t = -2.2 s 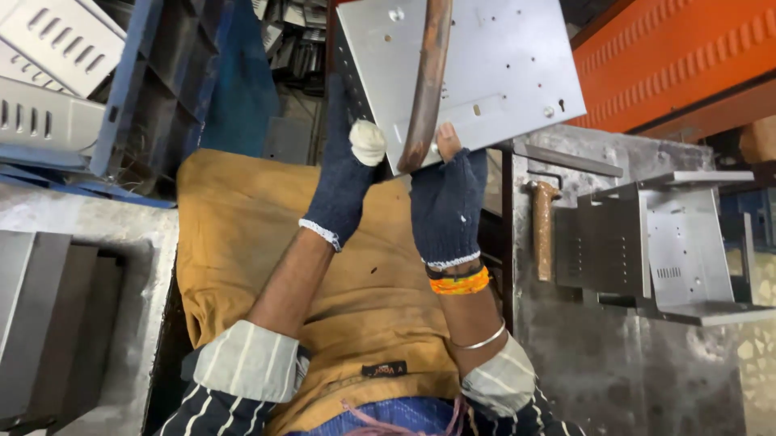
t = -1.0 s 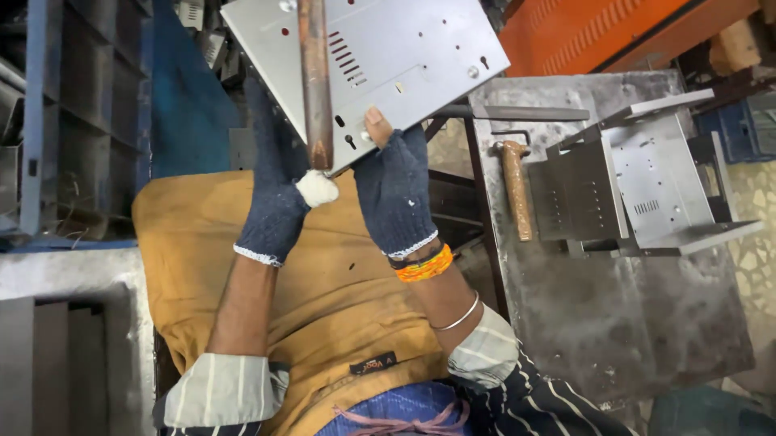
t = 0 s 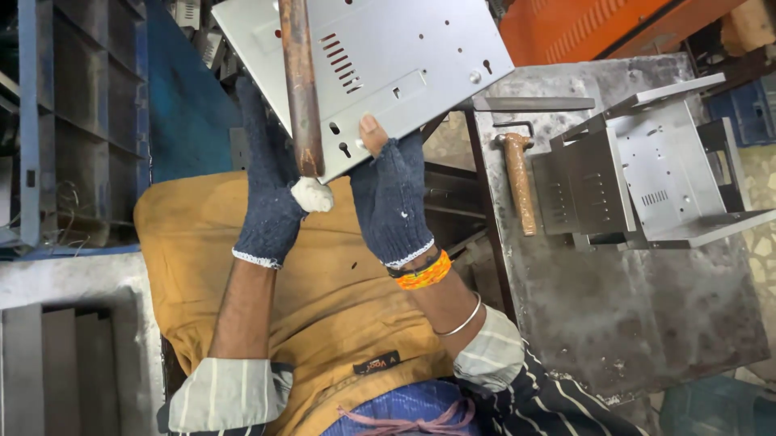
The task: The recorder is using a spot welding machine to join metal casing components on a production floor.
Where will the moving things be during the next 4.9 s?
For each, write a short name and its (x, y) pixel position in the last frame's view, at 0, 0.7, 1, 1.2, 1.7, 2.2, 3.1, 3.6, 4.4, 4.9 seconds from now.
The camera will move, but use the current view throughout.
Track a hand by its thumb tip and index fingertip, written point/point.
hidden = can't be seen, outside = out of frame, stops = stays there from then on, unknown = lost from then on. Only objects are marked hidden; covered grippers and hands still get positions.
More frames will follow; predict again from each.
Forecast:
grey metal casing with louvered end: (364, 67) (378, 67) (395, 66) (402, 66) (387, 116) (392, 112) (397, 79) (379, 61) (347, 59) (293, 61)
left hand: (338, 203)/(251, 89) (343, 197)/(254, 86) (341, 205)/(273, 85) (330, 192)/(280, 94) (245, 169)/(258, 133) (301, 180)/(310, 138) (310, 176)/(317, 149) (372, 182)/(319, 135) (316, 196)/(267, 138) (270, 193)/(224, 138)
right hand: (369, 127)/(381, 100) (371, 136)/(388, 100) (376, 142)/(398, 100) (389, 149)/(403, 118) (430, 167)/(415, 133) (451, 125)/(424, 109) (435, 118)/(432, 79) (434, 77)/(419, 50) (399, 93)/(392, 51) (359, 96)/(352, 59)

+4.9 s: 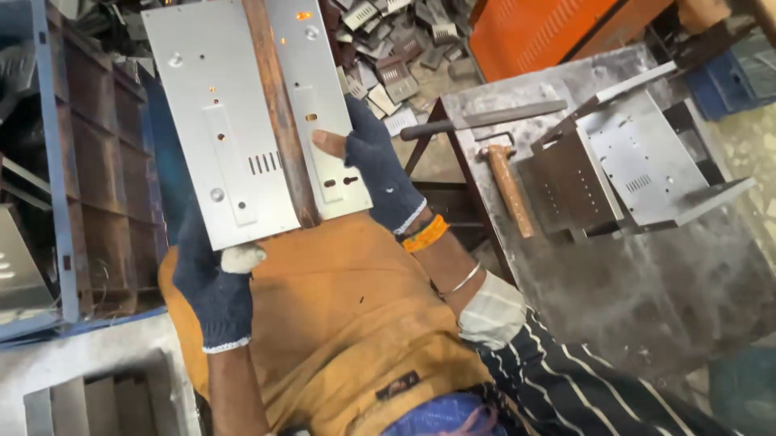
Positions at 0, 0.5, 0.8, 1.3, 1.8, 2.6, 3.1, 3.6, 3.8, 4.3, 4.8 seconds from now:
grey metal casing with louvered end: (257, 119) (306, 115) (334, 177) (389, 266) (398, 262) (420, 265) (404, 272) (374, 287) (369, 267) (392, 177) (393, 174)
hammer with brown handle: (507, 185) (507, 185) (507, 185) (517, 187) (504, 207) (532, 264) (518, 202) (517, 212) stops
left hand: (255, 241)/(206, 197) (284, 233)/(224, 193) (289, 237)/(277, 226) (383, 255)/(387, 241) (374, 223)/(393, 226) (395, 234)/(406, 229) (376, 236)/(383, 250) (337, 281)/(342, 277) (295, 273)/(284, 240) (320, 240)/(268, 159) (318, 238)/(275, 150)
right hand: (321, 138)/(311, 106) (369, 138)/(350, 117) (378, 185)/(361, 177) (470, 196)/(498, 167) (470, 199)/(493, 189) (535, 239)/(507, 244) (498, 195)/(508, 184) (401, 216)/(395, 217) (359, 234)/(373, 239) (346, 148)/(387, 178) (344, 158)/(384, 186)

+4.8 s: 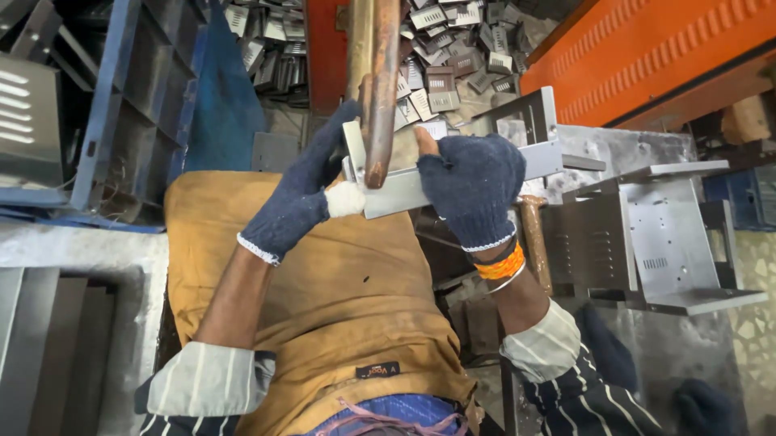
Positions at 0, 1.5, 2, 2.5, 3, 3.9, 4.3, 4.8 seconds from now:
grey metal casing with louvered end: (458, 163) (420, 169) (375, 258) (302, 211) (326, 133) (318, 121) (299, 180) (597, 263)
left hand: (368, 201)/(350, 104) (359, 159)/(355, 98) (254, 235)/(291, 217) (356, 156)/(326, 158) (366, 144)/(337, 136) (381, 123)/(346, 105) (358, 165)/(338, 160) (566, 340)/(574, 302)
right hand: (417, 133)/(444, 173) (408, 130)/(433, 158) (413, 211)/(424, 227) (406, 221)/(416, 147) (388, 200)/(418, 121) (420, 148)/(415, 109) (413, 181)/(415, 141) (651, 246)/(613, 262)

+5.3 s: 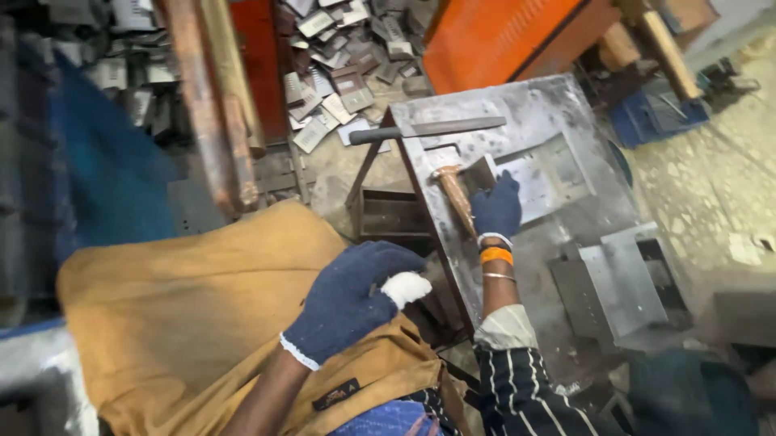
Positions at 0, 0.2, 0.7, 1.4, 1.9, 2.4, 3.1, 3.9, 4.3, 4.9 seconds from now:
grey metal casing with louvered end: (533, 182) (506, 203) stops
grey perforated metal casing body: hidden hidden outside outside hidden (193, 117) (223, 203) (242, 218) (238, 216) (264, 186)
small louvered metal end panel: outside outside outside outside outside outside outside (201, 264) (238, 248) (238, 233)
left hand: (407, 295)/(415, 264) (326, 284)/(327, 258) outside outside outside outside outside (164, 257)/(238, 237) (189, 231)/(233, 215) (179, 215)/(226, 183)
right hand: (479, 189)/(501, 172) (421, 187)/(444, 170) (136, 421)/(121, 404) (50, 413)/(51, 366) (118, 323)/(153, 270) (338, 151)/(334, 105) (323, 201)/(312, 178) (308, 259)/(322, 212) (305, 257)/(318, 209) (316, 244)/(330, 202)

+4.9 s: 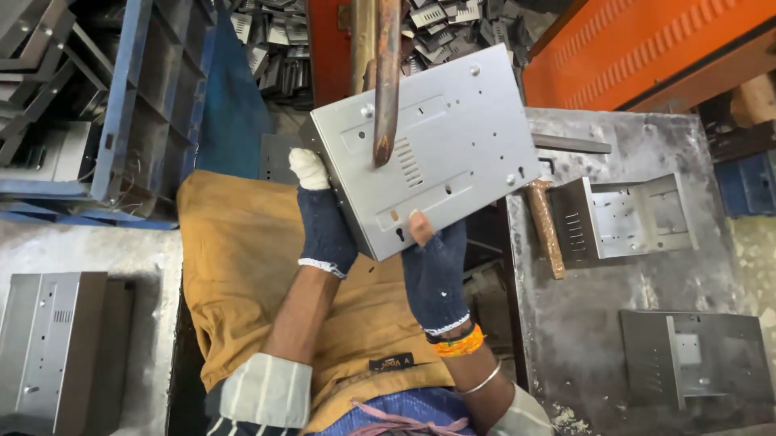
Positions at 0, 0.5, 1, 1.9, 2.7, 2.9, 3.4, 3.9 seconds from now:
grey perforated metal casing body: (427, 148) (423, 119) (423, 74) (424, 97) (428, 125) (433, 103) (445, 109) (463, 143)
small louvered metal end panel: (337, 191) (327, 158) (323, 109) hidden (397, 224) (401, 209) (412, 210) hidden
left hand: (298, 161)/(337, 143) (376, 203)/(310, 141) (356, 143)/(312, 95) (225, 124)/(254, 100) (333, 191)/(353, 154) (343, 173)/(354, 151) (351, 163)/(361, 154) (328, 157)/(335, 139)
right hand: (415, 219)/(431, 185) (420, 190)/(429, 154) (411, 143)/(413, 127) (423, 173)/(435, 128) (464, 162)/(453, 135) (466, 145)/(455, 120) (471, 151)/(466, 125) (476, 194)/(480, 159)

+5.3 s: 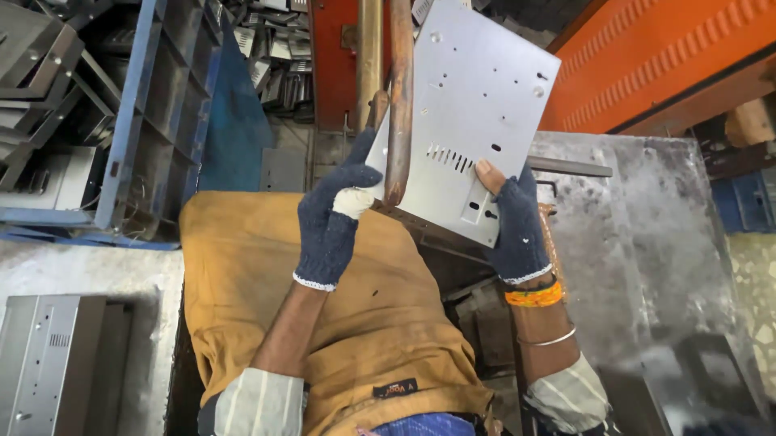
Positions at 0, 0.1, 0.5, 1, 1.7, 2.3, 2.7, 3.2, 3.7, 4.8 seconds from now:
hammer with brown handle: (550, 242) (550, 242) (550, 242) (550, 242) (550, 242) (550, 242) (550, 242) (550, 242) (549, 241) (450, 253)
grey perforated metal casing body: (463, 124) (468, 123) (467, 113) (424, 99) (390, 105) (370, 107) (410, 156) (387, 210) (379, 222) (389, 225)
small louvered metal end panel: (427, 230) (432, 232) hidden hidden hidden hidden (362, 220) (348, 225) (346, 232) (357, 231)
left hand: (361, 189)/(372, 180) (365, 192)/(376, 184) (389, 208)/(388, 181) (413, 216)/(384, 175) (352, 220)/(320, 167) (318, 207)/(296, 164) (348, 204)/(321, 186) (361, 183)/(340, 179) (369, 182)/(343, 184) (368, 179)/(355, 197)
right hand: (486, 167)/(479, 139) (490, 169)/(486, 140) (505, 148)/(489, 123) (475, 110)/(460, 95) (446, 128)/(434, 100) (429, 132)/(424, 103) (453, 178)/(442, 162) (451, 171)/(478, 146) (540, 235)/(556, 221) (421, 237)/(436, 213)

